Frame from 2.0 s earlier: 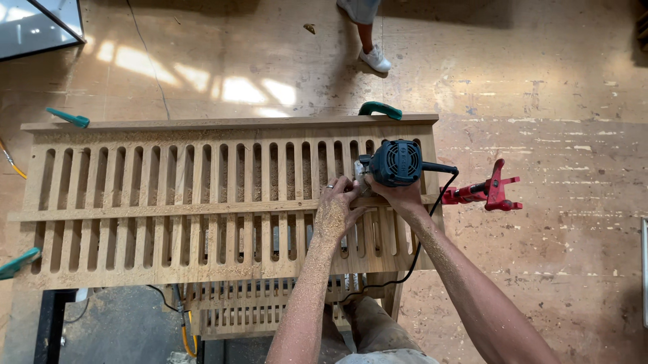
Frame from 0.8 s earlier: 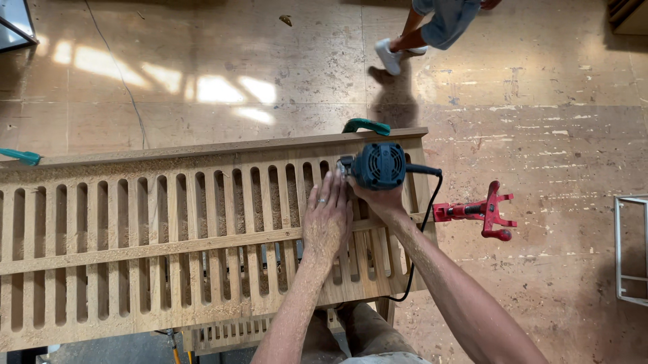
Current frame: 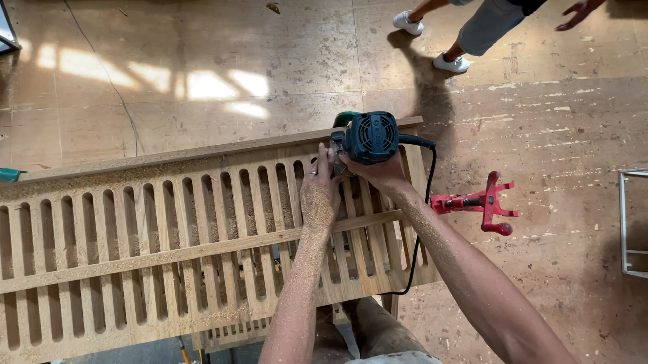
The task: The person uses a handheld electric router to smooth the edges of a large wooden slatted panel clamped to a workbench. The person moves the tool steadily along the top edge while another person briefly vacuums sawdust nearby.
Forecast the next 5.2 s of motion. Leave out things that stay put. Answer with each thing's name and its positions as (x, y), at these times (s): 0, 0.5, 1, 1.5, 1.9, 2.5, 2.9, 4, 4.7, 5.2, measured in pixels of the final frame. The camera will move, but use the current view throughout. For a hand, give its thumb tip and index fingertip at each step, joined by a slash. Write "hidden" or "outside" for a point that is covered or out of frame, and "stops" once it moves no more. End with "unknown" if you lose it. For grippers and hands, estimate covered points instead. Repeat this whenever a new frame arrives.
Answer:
blue handheld electric router: (367, 142) (370, 161) (374, 183) (366, 185) (364, 175) (348, 147) (342, 147) (342, 144) (335, 150) (355, 178)
left hand: (341, 177)/(323, 146) (345, 195)/(325, 163) (363, 227)/(331, 186) (357, 225)/(331, 188) (361, 225)/(329, 187) (361, 232)/(326, 186) (350, 233)/(324, 184) (347, 230)/(335, 208) (341, 231)/(332, 211) (353, 227)/(336, 206)
right hand: (341, 156)/(353, 133) (343, 174)/(360, 147) (348, 201)/(365, 171) (347, 200)/(359, 179) (345, 191)/(358, 168) (332, 163)/(345, 123) (334, 169)/(342, 125) (334, 164)/(343, 130) (332, 170)/(344, 131) (340, 201)/(351, 160)

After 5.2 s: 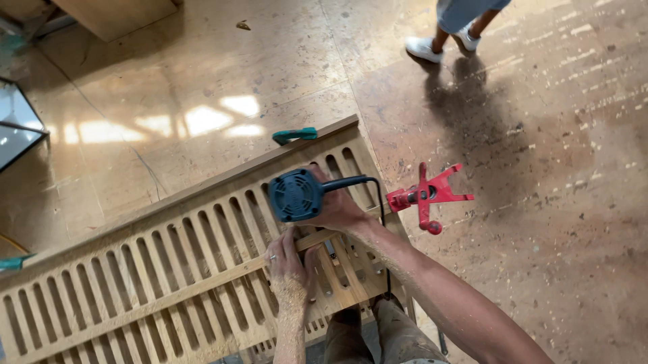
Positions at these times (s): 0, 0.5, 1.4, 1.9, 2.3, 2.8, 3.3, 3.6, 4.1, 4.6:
blue handheld electric router: (299, 197) (318, 202) (330, 144) (331, 134) (342, 156) (332, 162) (311, 142) (306, 140) (296, 106) (291, 109)
left hand: (312, 245)/(291, 227) (321, 242)/(294, 223) (318, 248)/(295, 229) (318, 245)/(299, 227) (322, 243)/(292, 219) (322, 224)/(291, 196) (307, 212)/(288, 185) (302, 209)/(284, 183) (292, 195)/(268, 165) (292, 194)/(275, 165)
right hand: (290, 224)/(290, 181) (301, 229)/(310, 215) (294, 174)/(340, 126) (300, 165)/(308, 127) (311, 186)/(335, 146) (313, 187)/(342, 139) (289, 169)/(320, 123) (284, 166)/(315, 122) (248, 144)/(287, 94) (262, 132)/(271, 107)

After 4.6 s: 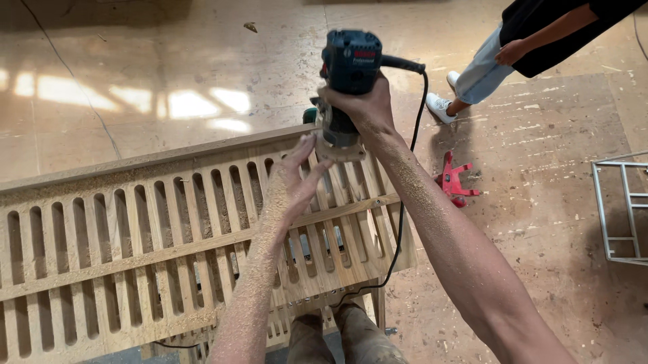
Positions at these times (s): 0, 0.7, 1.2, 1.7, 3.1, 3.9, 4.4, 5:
blue handheld electric router: (348, 79) (345, 118) (354, 148) (363, 163) (359, 140) (358, 133) (355, 130) (359, 140)
left hand: (331, 157)/(315, 130) (339, 181)/(327, 166) (338, 196)/(327, 173) (339, 197)/(326, 172) (316, 174)/(315, 148) (320, 161)/(319, 140) (321, 171)/(303, 132) (328, 183)/(309, 147)
right hand: (317, 93)/(327, 74) (318, 130)/(337, 109) (327, 159)/(356, 131) (327, 170)/(339, 154) (334, 149)/(340, 130) (338, 144)/(339, 124) (335, 142)/(342, 122) (331, 155)/(353, 130)

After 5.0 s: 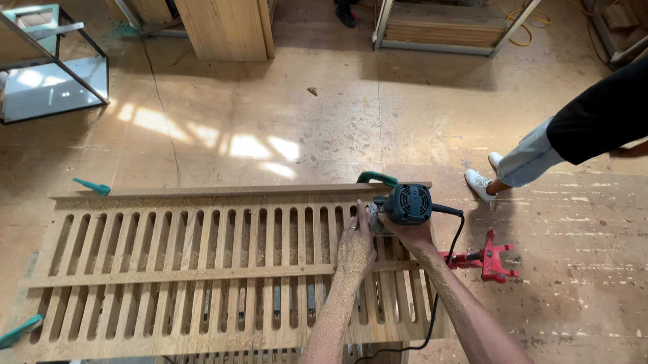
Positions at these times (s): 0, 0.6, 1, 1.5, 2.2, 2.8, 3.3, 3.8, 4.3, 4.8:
blue handheld electric router: (403, 206) (407, 224) (401, 202) (407, 220) (412, 231) (412, 234) (411, 235) (401, 195) (400, 196) (406, 226)
left hand: (370, 240)/(359, 205) (370, 254)/(364, 221) (371, 239)/(366, 210) (388, 273)/(370, 223) (383, 275)/(374, 231) (389, 276)/(370, 226) (391, 277)/(370, 225) (394, 275)/(370, 226) (394, 266)/(367, 222) (398, 278)/(372, 227)
right hand: (375, 214)/(398, 195) (375, 231)/(391, 210) (376, 210)/(403, 192) (372, 223)/(394, 206) (382, 241)/(394, 221) (371, 239)/(388, 225) (380, 237)/(389, 220) (372, 202)/(381, 186) (372, 205)/(388, 191) (374, 234)/(392, 215)

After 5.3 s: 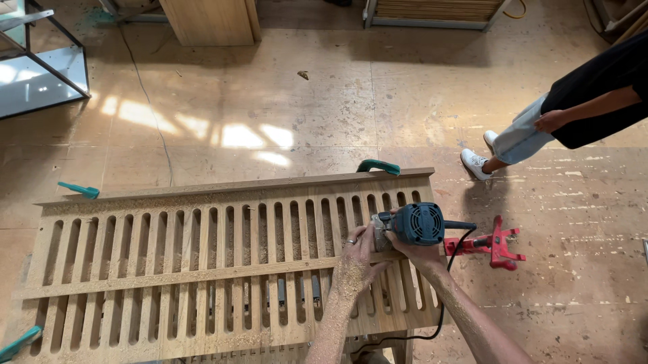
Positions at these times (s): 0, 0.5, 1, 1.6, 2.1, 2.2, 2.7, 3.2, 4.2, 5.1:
blue handheld electric router: (411, 225) (405, 210) (398, 189) (398, 187) (402, 205) (403, 213) (407, 222) (408, 224) (402, 185) (407, 210)
left hand: (385, 265)/(374, 224) (393, 267)/(373, 218) (377, 230)/(360, 200) (387, 243)/(363, 202) (391, 267)/(366, 217) (386, 269)/(364, 224) (381, 265)/(368, 231) (324, 223)/(297, 205) (318, 231)/(298, 212) (316, 230)/(298, 214)
right hand: (379, 231)/(392, 208) (372, 213)/(385, 199) (372, 196)/(386, 181) (371, 197)/(397, 174) (373, 213)/(398, 196) (376, 221)/(401, 204) (383, 231)/(396, 214) (378, 236)/(388, 216) (372, 194)/(379, 174) (384, 223)/(397, 202)

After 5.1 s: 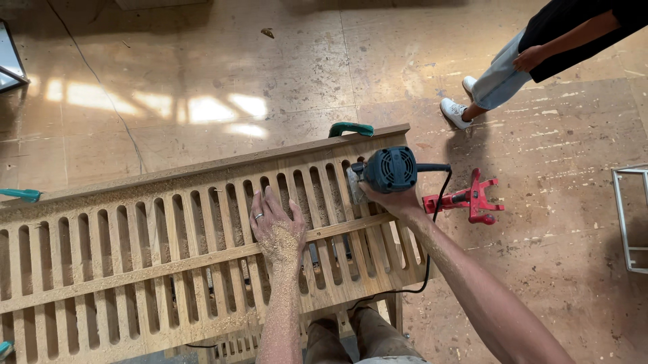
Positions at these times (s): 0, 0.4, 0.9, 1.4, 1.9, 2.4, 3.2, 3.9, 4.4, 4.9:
blue handheld electric router: (386, 171) (389, 187) (389, 190) (377, 149) (377, 150) (383, 183) (374, 158) (375, 155) (376, 158) (372, 133)
left hand: (291, 204)/(270, 189) (291, 204)/(269, 190) (290, 203)/(268, 190) (288, 203)/(267, 189) (293, 205)/(271, 183) (327, 207)/(318, 182) (354, 194)/(345, 168) (355, 190)/(345, 168) (361, 206)/(349, 181) (363, 196)/(349, 176)
right hand: (363, 186)/(375, 163) (358, 203)/(363, 184) (360, 199)/(367, 180) (346, 161)/(359, 142) (348, 164)/(366, 139) (356, 195)/(374, 171) (345, 168)/(366, 145) (342, 171)/(359, 142) (344, 169)/(386, 144) (351, 148)/(359, 131)

